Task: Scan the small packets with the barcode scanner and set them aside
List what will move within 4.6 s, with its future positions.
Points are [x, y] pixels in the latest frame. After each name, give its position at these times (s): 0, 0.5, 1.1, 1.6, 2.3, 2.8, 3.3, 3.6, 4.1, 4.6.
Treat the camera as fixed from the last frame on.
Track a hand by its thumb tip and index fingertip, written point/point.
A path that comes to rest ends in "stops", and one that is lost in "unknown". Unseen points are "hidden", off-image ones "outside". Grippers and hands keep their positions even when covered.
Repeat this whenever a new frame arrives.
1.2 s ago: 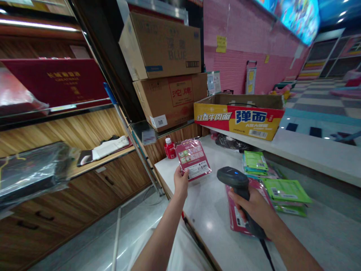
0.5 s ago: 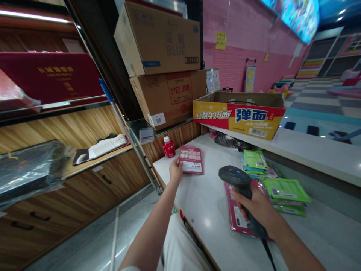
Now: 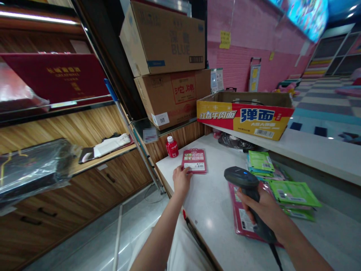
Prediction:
black handheld barcode scanner: [250, 193] [267, 187] [275, 186] [254, 193] [247, 197] [251, 195] [253, 193] [255, 193] [274, 187] [277, 185]
dark pink packet: [243, 212] [243, 212] [261, 211] [203, 164] [198, 165] [195, 161] [192, 161] [194, 160] stops
dark pink packet: hidden hidden hidden [245, 213] [245, 213] [245, 213] [245, 213] [245, 213] [245, 213] [254, 202]
left hand: [191, 174]/[190, 168] [203, 178]/[203, 172] [238, 209]/[225, 194] [193, 168]/[193, 166] [189, 171]/[189, 168] [185, 163]/[183, 160] [187, 168]/[184, 162] [191, 173]/[190, 166] [228, 189]/[221, 183] [233, 202]/[227, 200]
right hand: [236, 191]/[240, 194] [249, 183]/[256, 190] [256, 182]/[262, 186] [239, 190]/[244, 192] [233, 195]/[240, 200] [237, 193]/[241, 195] [239, 191]/[243, 193] [240, 190]/[245, 193] [256, 181]/[264, 188] [259, 181]/[267, 185]

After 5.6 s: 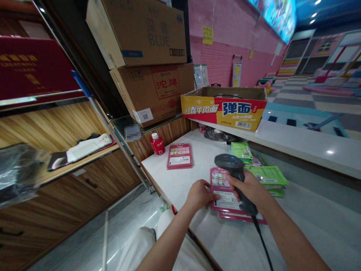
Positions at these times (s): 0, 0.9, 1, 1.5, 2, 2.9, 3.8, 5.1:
black handheld barcode scanner: [236, 177] [224, 185] [225, 186] [225, 186] [229, 183] [238, 177] [242, 175] [232, 180]
dark pink packet: [226, 190] [184, 158] [184, 158] [183, 157] [177, 155] [179, 156] [179, 156] hidden
dark pink packet: hidden [223, 202] [223, 202] [223, 202] [223, 202] [223, 202] [206, 171] [175, 156]
left hand: [219, 198]/[210, 190] [177, 169]/[176, 168] [177, 168]/[176, 167] [177, 168]/[176, 167] [165, 159]/[167, 157] [196, 176]/[196, 171] [192, 170]/[191, 173] [164, 161]/[166, 160]
right hand: [223, 176]/[230, 178] [212, 187]/[217, 188] [212, 186]/[218, 189] [213, 186]/[219, 189] [216, 182]/[221, 185] [224, 174]/[231, 178] [227, 173]/[232, 176] [219, 179]/[224, 184]

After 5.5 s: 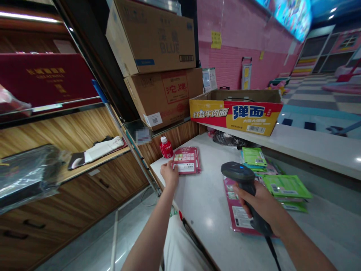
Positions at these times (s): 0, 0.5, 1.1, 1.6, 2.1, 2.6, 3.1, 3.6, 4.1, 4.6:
black handheld barcode scanner: [246, 188] [246, 187] [268, 179] [270, 179] [268, 181] [246, 190] [242, 190] [242, 191] [247, 190] [247, 188]
dark pink packet: [184, 161] [187, 158] [193, 159] [193, 159] [193, 159] [193, 159] [193, 159] [193, 159] hidden hidden
dark pink packet: [240, 209] [240, 209] [250, 202] [252, 203] [236, 195] [195, 160] [196, 159] [195, 159] [185, 159] [186, 159]
left hand: [175, 165]/[174, 161] [185, 169]/[182, 164] [235, 199]/[225, 187] [238, 209]/[225, 205] [222, 198]/[214, 195] [189, 171]/[188, 168] [189, 172]/[188, 169] [190, 172]/[188, 169] [174, 161]/[175, 158] [182, 173]/[177, 166]
right hand: [231, 186]/[238, 192] [232, 184]/[238, 189] [251, 175]/[255, 177] [253, 174]/[258, 178] [251, 176]/[257, 179] [232, 188]/[238, 189] [229, 189]/[234, 191] [229, 189]/[235, 193] [232, 187]/[240, 196] [233, 185]/[242, 195]

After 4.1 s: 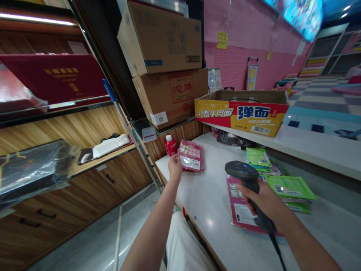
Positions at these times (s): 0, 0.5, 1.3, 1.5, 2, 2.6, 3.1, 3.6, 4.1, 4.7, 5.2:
black handheld barcode scanner: [250, 187] [251, 186] [274, 177] [274, 176] [271, 176] [268, 179] [246, 187] [246, 189] [250, 187] [250, 186] [265, 180]
dark pink packet: [241, 205] [241, 205] [241, 205] [253, 196] [248, 196] [222, 171] [210, 165] [200, 160] [192, 156] stops
left hand: [179, 159]/[179, 156] [186, 170]/[181, 164] [237, 194]/[228, 183] [244, 205]/[229, 185] [234, 202]/[225, 198] [207, 171]/[205, 173] unknown
right hand: [236, 184]/[244, 193] [237, 182]/[245, 192] [257, 171]/[263, 176] [257, 171]/[263, 176] [255, 172]/[261, 176] [251, 175]/[257, 178] [233, 186]/[238, 188] [232, 186]/[238, 190] [235, 184]/[242, 189] [235, 184]/[241, 189] [249, 176]/[257, 182]

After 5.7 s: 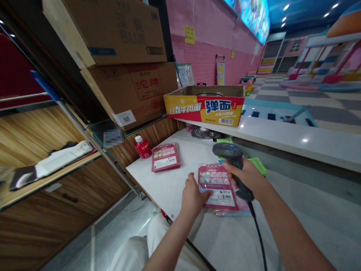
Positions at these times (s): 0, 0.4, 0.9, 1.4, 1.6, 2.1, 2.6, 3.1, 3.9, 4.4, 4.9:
black handheld barcode scanner: [235, 166] [232, 167] [214, 180] [215, 180] [214, 181] [218, 177] [220, 177] [221, 174] [231, 168] [217, 178] [211, 185]
dark pink packet: [217, 186] [197, 169] [181, 165] [168, 162] [168, 162] [158, 160] stops
light pink sticker packet: hidden [207, 197] [207, 197] [207, 197] [207, 197] [207, 197] [207, 197] [207, 197] [217, 187] [173, 161] [168, 163]
left hand: [211, 192]/[196, 176] [188, 169]/[190, 172] unknown
right hand: [221, 163]/[229, 167] [218, 167]/[225, 170] [203, 181]/[208, 181] [204, 181]/[209, 182] [203, 182]/[210, 183] [205, 178]/[212, 180] [207, 177]/[214, 180] [208, 174]/[216, 177] [218, 168]/[223, 169] [205, 178]/[211, 179] [200, 188]/[205, 188]

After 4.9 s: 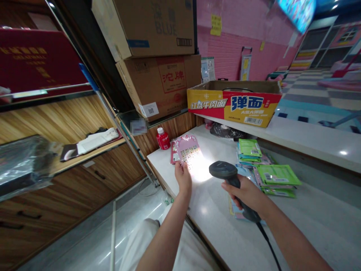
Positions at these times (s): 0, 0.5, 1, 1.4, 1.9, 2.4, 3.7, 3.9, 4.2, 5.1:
black handheld barcode scanner: [232, 184] [232, 183] [236, 182] [238, 181] [245, 175] [252, 171] [233, 182] [233, 183] [232, 183] [236, 181]
light pink sticker packet: [190, 155] [191, 156] [182, 152] [182, 153] [172, 154] [172, 154] [172, 154] [172, 154] [172, 154] hidden
light blue sticker packet: [237, 209] [237, 209] [237, 209] [237, 209] [237, 209] [244, 181] [188, 151] [187, 151] [188, 153] [180, 152]
left hand: [185, 163]/[186, 165] [185, 163]/[186, 165] [172, 151]/[171, 151] [185, 166]/[184, 162] [197, 165]/[198, 162] [240, 195]/[226, 174] [184, 161]/[184, 161] [184, 161]/[184, 163] [184, 162]/[185, 163] [176, 161]/[174, 154]
right hand: [221, 184]/[225, 186] [220, 184]/[226, 186] [223, 181]/[228, 182] [225, 180]/[230, 181] [231, 174]/[237, 176] [238, 168]/[243, 170] [221, 183]/[225, 183] [221, 183]/[226, 184] [220, 185]/[225, 185] [223, 181]/[228, 182]

